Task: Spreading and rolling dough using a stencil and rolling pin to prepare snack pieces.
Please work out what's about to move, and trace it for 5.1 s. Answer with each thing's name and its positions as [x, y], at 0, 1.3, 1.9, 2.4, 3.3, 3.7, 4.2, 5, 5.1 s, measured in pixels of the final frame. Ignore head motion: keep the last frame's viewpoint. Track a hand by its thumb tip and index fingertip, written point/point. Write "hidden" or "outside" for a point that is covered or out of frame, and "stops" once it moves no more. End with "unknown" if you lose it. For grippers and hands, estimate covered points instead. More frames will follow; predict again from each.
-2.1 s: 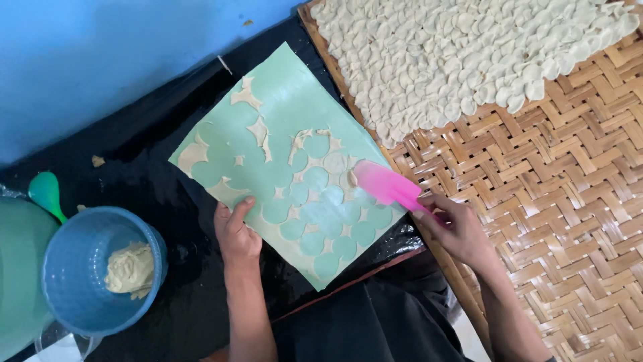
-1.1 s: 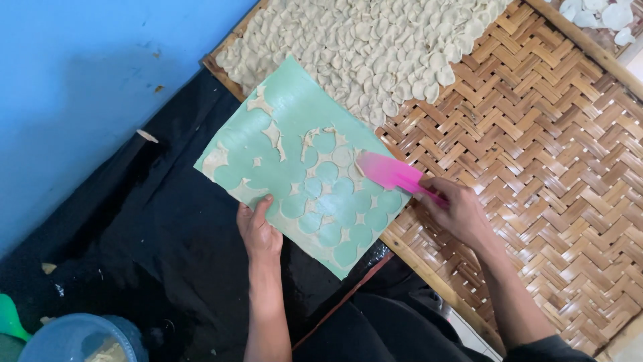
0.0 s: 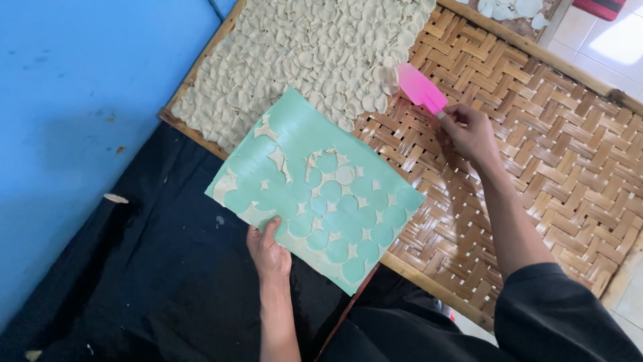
green plastic sheet: [313, 189] [316, 187] [315, 187] [317, 188] [319, 191] [319, 193] [242, 253] [224, 238] [223, 233]
pink spatula: [429, 97] [392, 171] [390, 177] [396, 165] [438, 82] [454, 78] [376, 143] [298, 201] [299, 221]
leftover dough scraps: [313, 203] [315, 200] [315, 200] [315, 201] [318, 202] [318, 204] [251, 260] [234, 253] [231, 247]
small dough disc: [345, 175] [345, 175] [341, 174] [359, 155] [401, 62] [405, 70] hidden hidden hidden
left hand: [277, 218]/[270, 202] [279, 213]/[271, 195] [280, 213]/[272, 198] [279, 215]/[272, 200] [280, 217]/[273, 200] [281, 218]/[273, 201] [203, 289]/[173, 273] [279, 328]/[242, 342] [280, 323]/[247, 331]
right hand: [440, 114]/[439, 120] [411, 190]/[414, 180] [411, 193]/[411, 183] [417, 182]/[412, 181] [451, 103]/[446, 104] [456, 101]/[465, 95] [392, 162]/[393, 151] [324, 210]/[312, 199] [326, 226]/[314, 216]

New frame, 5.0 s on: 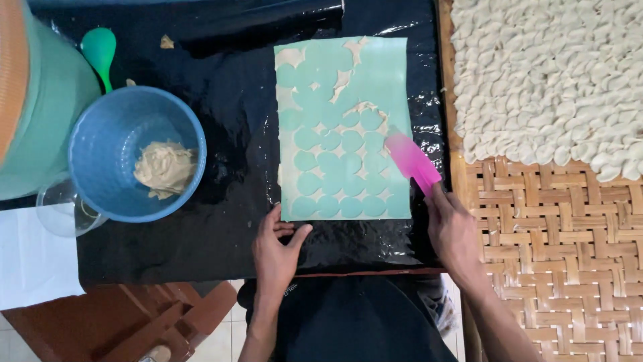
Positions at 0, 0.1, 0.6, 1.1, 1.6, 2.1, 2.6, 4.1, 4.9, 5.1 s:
green plastic sheet: [344, 129] [348, 125] [342, 113] [349, 111] [343, 113] [353, 112] [352, 106] [351, 152] [342, 168] [329, 164]
pink spatula: [422, 169] [404, 182] [422, 185] [357, 168] [353, 197] [351, 203] [336, 155] [358, 185] [366, 212] [364, 166]
leftover dough scraps: [337, 146] [339, 140] [338, 136] [323, 146] [321, 153] [323, 149] [321, 143] [329, 120] [325, 138] [309, 137]
left hand: [306, 227]/[275, 204] [311, 225]/[286, 202] [308, 214]/[286, 196] [312, 211]/[288, 195] [311, 210]/[288, 193] [302, 211]/[294, 193] [293, 202]/[295, 194] [290, 217]/[295, 228] [273, 231]/[279, 240] [275, 238]/[284, 242]
right hand: [431, 199]/[433, 181] [418, 209]/[419, 193] [433, 218]/[435, 197] [368, 204]/[368, 185] [370, 228]/[371, 209] [401, 215]/[365, 193] [368, 186]/[351, 159] [383, 207]/[380, 184] [404, 230]/[383, 204] [393, 193]/[379, 169]

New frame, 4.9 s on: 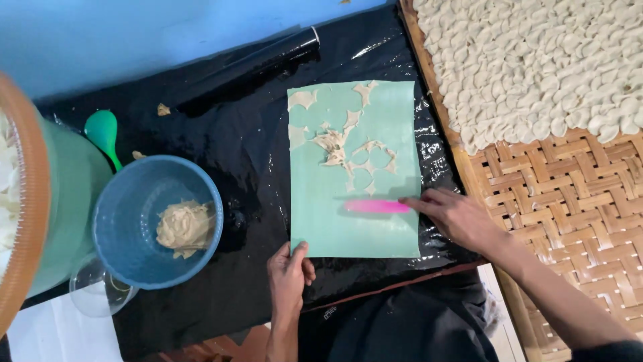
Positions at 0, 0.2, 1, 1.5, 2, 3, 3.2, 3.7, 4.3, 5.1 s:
green plastic sheet: [354, 171] [341, 171] [347, 196] [349, 187] [353, 186] [360, 188] [360, 189] [358, 188] [367, 174] [375, 146]
pink spatula: [387, 206] [374, 164] [399, 124] [384, 138] [386, 135] [370, 99] [369, 125] [396, 165] [395, 160] [371, 170]
leftover dough scraps: [333, 147] [317, 150] [323, 167] [343, 156] [342, 147] [353, 141] [354, 148] [360, 156] [357, 151] [341, 179]
left hand: [303, 244]/[311, 252] [306, 251]/[315, 254] [303, 271]/[310, 266] [294, 257]/[302, 253] [299, 257]/[308, 252] [300, 254]/[307, 244] [300, 253]/[306, 244] [298, 253]/[309, 255] [317, 245]/[327, 243] [329, 220]/[338, 227]
right hand: [427, 214]/[401, 194] [408, 183]/[389, 163] [416, 155]/[412, 134] [410, 169]/[398, 150] [411, 161]/[405, 144] [401, 109]/[390, 100] [402, 131]/[388, 121] [444, 184]/[412, 160] [419, 185]/[413, 163] [398, 181]/[387, 167]

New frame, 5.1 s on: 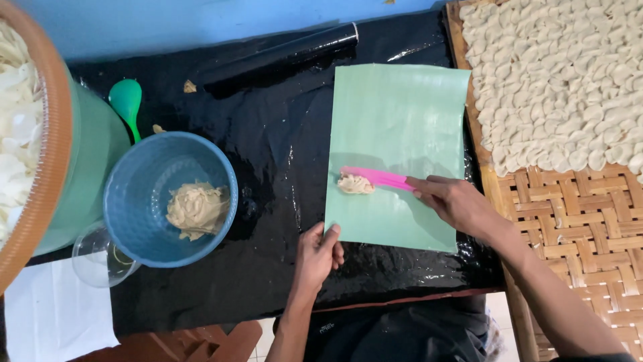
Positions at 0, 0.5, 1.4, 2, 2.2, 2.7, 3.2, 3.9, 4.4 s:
green plastic sheet: [397, 156] [386, 136] [390, 137] [388, 137] [391, 140] [391, 140] [367, 132] [350, 134] [350, 134]
pink spatula: [389, 180] [392, 187] [374, 209] [390, 210] [465, 140] [472, 157] [439, 163] [462, 152] [497, 157]
black rolling pin: [280, 58] [280, 58] [280, 58] [280, 58] [280, 58] [273, 65] [297, 51] [311, 166] [334, 208]
leftover dough scraps: [355, 184] [347, 195] [345, 205] [350, 209] [353, 202] [353, 202] [353, 202] [353, 202] hidden
left hand: [338, 225]/[345, 234] [327, 214]/[333, 219] [326, 216]/[331, 216] [329, 217]/[324, 222] [304, 157]/[286, 154] [256, 90]/[245, 61] [287, 118]/[261, 93] [290, 218]/[272, 193] [305, 226]/[311, 193]
right hand: [417, 197]/[407, 180] [426, 213]/[417, 187] [420, 230]/[397, 200] [436, 234]/[408, 208] [485, 187]/[486, 153] [493, 202]/[502, 179] [422, 220]/[390, 188] [470, 185]/[482, 169] [366, 210]/[363, 178]

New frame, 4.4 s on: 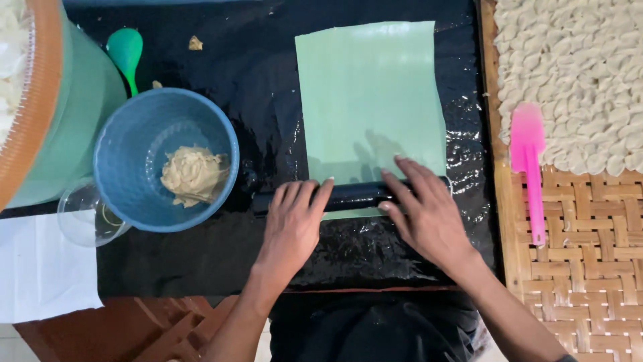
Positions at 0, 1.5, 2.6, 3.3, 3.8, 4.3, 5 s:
black rolling pin: [352, 197] [350, 179] [350, 181] [353, 186] [355, 203] [350, 175] [359, 194]
leftover dough scraps: hidden [336, 194] [323, 164] [332, 169] [330, 173] [328, 163] [332, 179]
left hand: [317, 211]/[329, 179] [317, 198]/[316, 170] [317, 199]/[315, 167] [330, 183]/[311, 147] [307, 220]/[313, 195] [323, 164]/[306, 133] [318, 213]/[309, 183]
right hand: [384, 203]/[386, 169] [372, 173]/[381, 147] [373, 163]/[376, 146] [368, 159]/[377, 125] [368, 213]/[382, 174] [362, 152]/[371, 118] [371, 196]/[381, 166]

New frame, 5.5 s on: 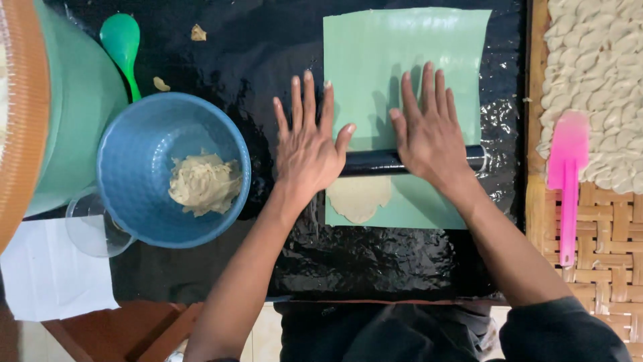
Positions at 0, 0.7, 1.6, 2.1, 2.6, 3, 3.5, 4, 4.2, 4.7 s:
black rolling pin: [383, 162] [382, 153] [387, 208] [385, 222] [384, 174] [392, 198] [386, 148] [387, 120] [391, 127] [380, 159]
left hand: [351, 125]/[325, 84] [332, 175]/[338, 135] [349, 216]/[332, 176] [333, 242]/[331, 214] [350, 149]/[328, 108] [338, 217]/[336, 196] [342, 124]/[330, 85] [340, 75]/[332, 38] [339, 153]/[347, 114] [333, 181]/[339, 152]
right hand: [395, 114]/[410, 75] [402, 238]/[393, 215] [398, 201]/[409, 161] [391, 227]/[415, 180] [402, 114]/[421, 71] [408, 180]/[421, 147] [380, 130]/[393, 89] [392, 38]/[404, 5] [389, 46]/[397, 23] [392, 164]/[399, 134]

